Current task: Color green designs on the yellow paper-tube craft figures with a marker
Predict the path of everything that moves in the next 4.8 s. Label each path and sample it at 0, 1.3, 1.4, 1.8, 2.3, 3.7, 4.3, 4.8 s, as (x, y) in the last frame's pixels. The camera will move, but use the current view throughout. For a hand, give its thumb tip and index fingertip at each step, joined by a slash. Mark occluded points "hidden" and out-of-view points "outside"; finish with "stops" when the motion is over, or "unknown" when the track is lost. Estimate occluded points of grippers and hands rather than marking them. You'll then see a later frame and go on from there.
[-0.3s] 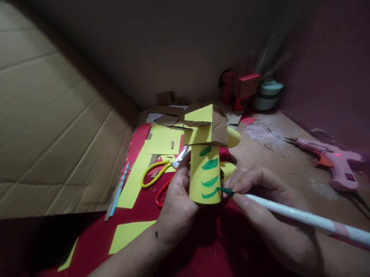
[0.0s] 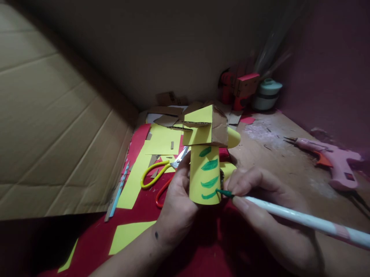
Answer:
yellow paper-tube and cardboard figure: (206, 156) (205, 155) (206, 156) (206, 155) (205, 155) (204, 153) (200, 152) (197, 150)
white marker with green tip: (294, 216) (296, 216) (295, 217) (297, 216) (293, 225) (292, 224) (293, 225) (276, 204)
left hand: (231, 195)/(210, 161) (229, 199)/(207, 167) (229, 200)/(207, 166) (228, 198)/(207, 166) (229, 201)/(208, 168) (226, 190)/(207, 159) (223, 189)/(202, 159) (220, 181)/(203, 159)
right hand: (229, 193)/(238, 203) (228, 191)/(236, 201) (230, 191)/(237, 199) (230, 190)/(240, 200) (229, 197)/(237, 209) (232, 200)/(239, 207) (235, 200)/(231, 208) (232, 182)/(230, 177)

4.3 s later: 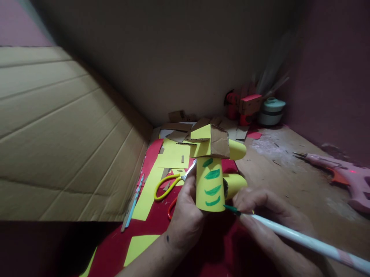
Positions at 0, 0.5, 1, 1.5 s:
white marker with green tip: (298, 238) (282, 218) (257, 209) (250, 206)
left hand: (233, 201)/(212, 173) (229, 194)/(213, 173) (226, 196)/(208, 169) (225, 198)/(205, 164)
right hand: (244, 212)/(241, 220) (240, 196)/(238, 190) (231, 192)/(227, 174) (230, 193)/(225, 173)

